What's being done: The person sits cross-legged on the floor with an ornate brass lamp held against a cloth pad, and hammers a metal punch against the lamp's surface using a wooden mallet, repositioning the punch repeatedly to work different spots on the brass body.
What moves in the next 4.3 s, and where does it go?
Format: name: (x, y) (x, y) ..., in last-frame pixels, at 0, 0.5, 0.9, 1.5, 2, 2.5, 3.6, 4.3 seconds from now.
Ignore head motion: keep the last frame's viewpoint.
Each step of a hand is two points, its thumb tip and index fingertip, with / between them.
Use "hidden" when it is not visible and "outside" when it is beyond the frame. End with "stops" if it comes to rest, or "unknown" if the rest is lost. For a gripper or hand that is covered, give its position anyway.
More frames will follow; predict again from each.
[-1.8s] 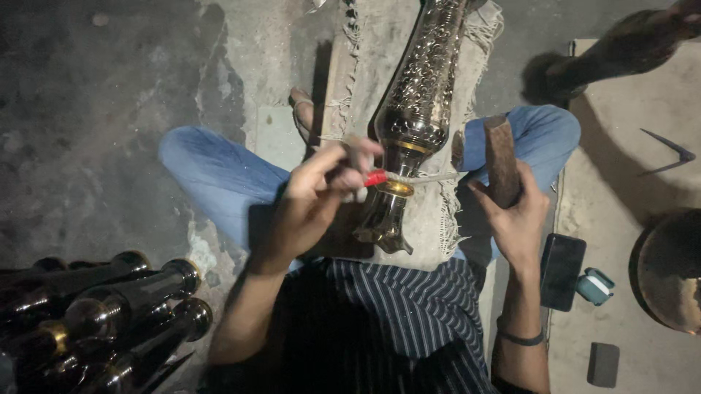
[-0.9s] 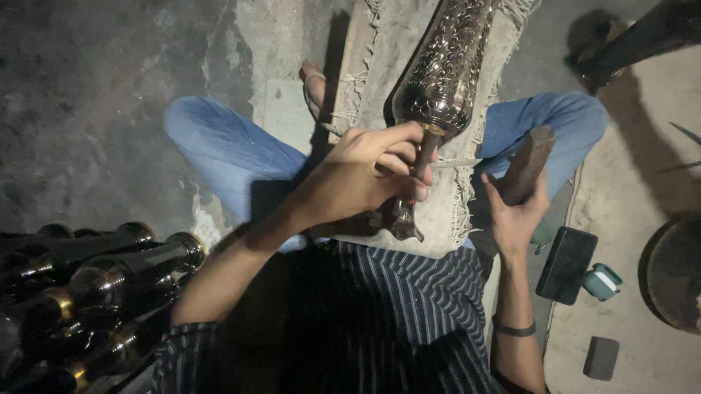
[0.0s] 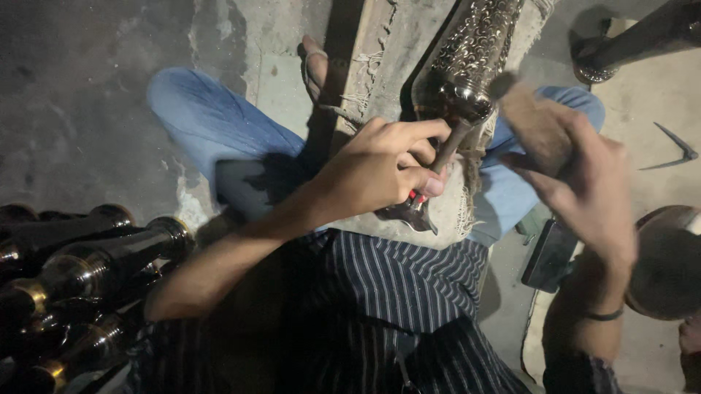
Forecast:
wooden mallet stick: (537, 129) (544, 124) (518, 158) (465, 210) (566, 169) (548, 146) (529, 106) (479, 113)
metal punch: (446, 152) (457, 156) (462, 165) (418, 116) (446, 151) (454, 155) (431, 145) (411, 144)
left hand: (436, 184)/(454, 146) (439, 187)/(457, 150) (438, 182)/(453, 162) (434, 146)/(435, 120) (433, 180)/(452, 140) (438, 180)/(459, 142) (425, 173)/(434, 135) (418, 172)/(415, 147)
right hand: (518, 167)/(545, 108) (534, 168)/(542, 104) (506, 201)/(526, 144) (441, 236)/(466, 197) (482, 180)/(509, 162) (511, 158)/(548, 107) (523, 144)/(534, 83) (514, 146)/(494, 86)

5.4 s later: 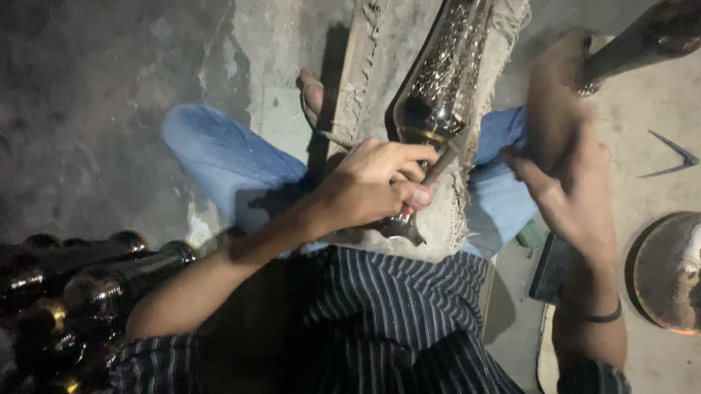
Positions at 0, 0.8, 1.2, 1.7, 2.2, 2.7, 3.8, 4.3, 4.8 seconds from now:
wooden mallet stick: (553, 109) hidden hidden hidden hidden hidden (524, 154) (528, 154) (513, 143)
left hand: (420, 197)/(437, 163) (430, 197)/(438, 165) (430, 198)/(436, 165) (420, 196)/(424, 161) (416, 180)/(428, 157) (423, 201)/(441, 166) (425, 206)/(437, 177) (422, 195)/(435, 175) (413, 196)/(428, 183)
right hand: (499, 172)/(523, 119) (488, 201)/(524, 152) (481, 202)/(516, 157) (471, 193)/(503, 156) (482, 196)/(520, 157) (539, 194)/(575, 148) (496, 197)/(526, 131) (494, 202)/(522, 144) (493, 189)/(512, 121)

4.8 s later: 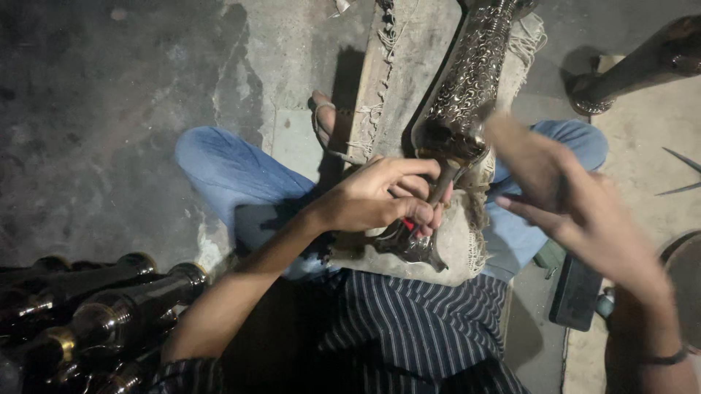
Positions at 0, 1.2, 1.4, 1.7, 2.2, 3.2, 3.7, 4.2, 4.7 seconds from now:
wooden mallet stick: (528, 162) (522, 149) (529, 160) (465, 240) (408, 304) (552, 177) (582, 167) (577, 193) (568, 201)
metal punch: (440, 187) (427, 189) (428, 194) (403, 158) (372, 160) (487, 160) (499, 162) (502, 176) (501, 164)
left hand: (429, 217)/(444, 203) (420, 215)/(430, 202) (413, 212)/(429, 200) (404, 185)/(412, 164) (389, 169)/(379, 152) (453, 166)/(499, 147) (457, 162)/(515, 144) (476, 167)/(519, 160) (465, 165)/(517, 142)
right hand: (509, 209)/(526, 140) (530, 194)/(536, 122) (519, 207)/(525, 134) (465, 271)/(464, 225) (431, 305)/(428, 266) (513, 191)/(541, 173) (538, 189)/(596, 154) (509, 208)/(561, 166) (520, 208)/(572, 185)

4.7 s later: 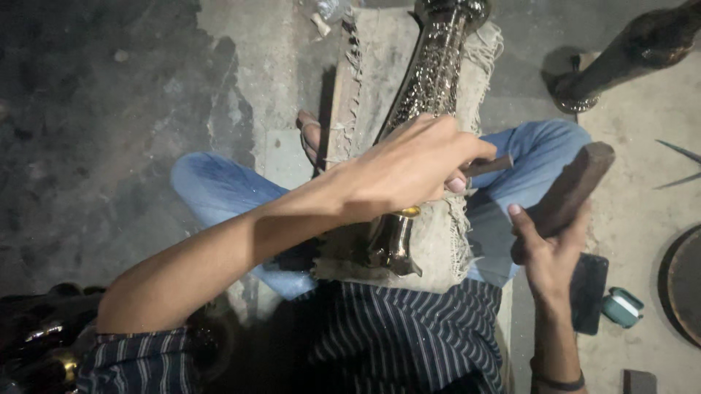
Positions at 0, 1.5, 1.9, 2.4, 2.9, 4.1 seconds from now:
wooden mallet stick: (563, 200) (575, 122) (517, 77) (511, 133) (566, 184) (551, 172)
metal punch: (482, 169) (461, 155) (431, 150) (414, 170) (417, 146) (466, 161)
left hand: (447, 172)/(496, 146) (427, 168)/(464, 138) (422, 171)/(425, 164) (421, 173)/(416, 162) (422, 167)/(426, 136) (430, 170)/(479, 144)
right hand: (515, 210)/(565, 184) (540, 166)/(571, 92) (536, 143)/(497, 72) (535, 152)/(500, 80) (519, 187)/(551, 167) (503, 184)/(527, 162)

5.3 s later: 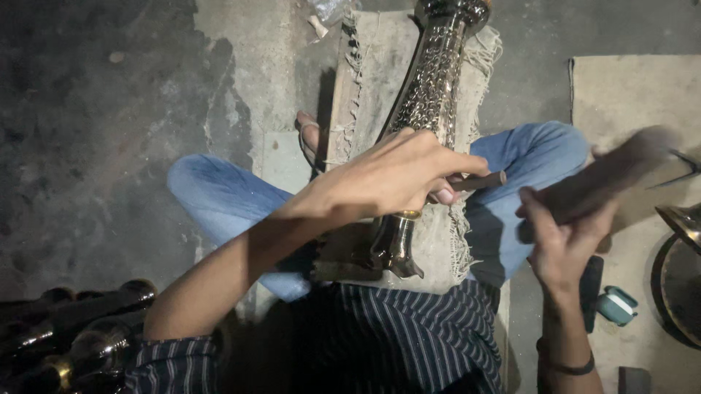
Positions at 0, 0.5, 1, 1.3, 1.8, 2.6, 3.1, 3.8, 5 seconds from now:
wooden mallet stick: (592, 184) (541, 181) (539, 168) (581, 166) (638, 116) (466, 75) (472, 112) (415, 318) (544, 176)
metal punch: (473, 183) (464, 163) (468, 170) (466, 174) (452, 160) (416, 140) (388, 158) (422, 156) (477, 168)
left hand: (430, 183)/(477, 169) (446, 179)/(481, 146) (441, 180)/(481, 157) (434, 174)/(481, 158) (426, 169)/(458, 146) (410, 162)/(415, 140) (398, 163)/(391, 156) (423, 175)/(436, 139) (438, 175)/(482, 146)
right hand: (524, 208)/(570, 158) (497, 188)/(517, 173) (539, 179)/(571, 145) (541, 189)/(588, 141) (562, 160)/(625, 104) (503, 119)/(454, 61) (524, 129)/(465, 74) (433, 317)/(434, 275) (549, 201)/(587, 141)

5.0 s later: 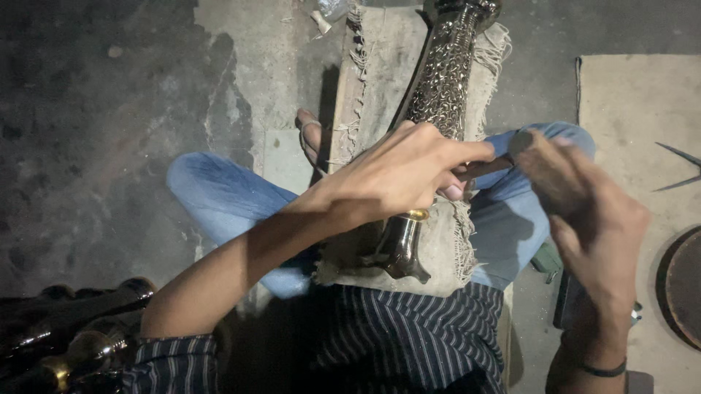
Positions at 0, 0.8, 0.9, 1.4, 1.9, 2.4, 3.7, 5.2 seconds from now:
wooden mallet stick: (550, 177) (577, 184) (618, 174) (588, 176) (625, 130) (528, 104) (589, 152) (541, 130)
metal punch: (482, 169) (483, 166) (483, 166) (484, 172) (467, 158) (436, 147) (459, 165) (448, 162)
left hand: (443, 176)/(488, 146) (463, 180)/(497, 149) (459, 180)/(493, 149) (447, 179)/(490, 155) (429, 166)/(476, 139) (426, 160)/(435, 129) (433, 175)/(460, 156) (430, 173)/(454, 156)
right hand: (555, 203)/(595, 142) (536, 200)/(568, 169) (566, 192)/(610, 159) (555, 206)/(583, 148) (566, 171)/(586, 131) (540, 107)/(538, 54) (564, 173)/(586, 132) (563, 158)/(555, 121)

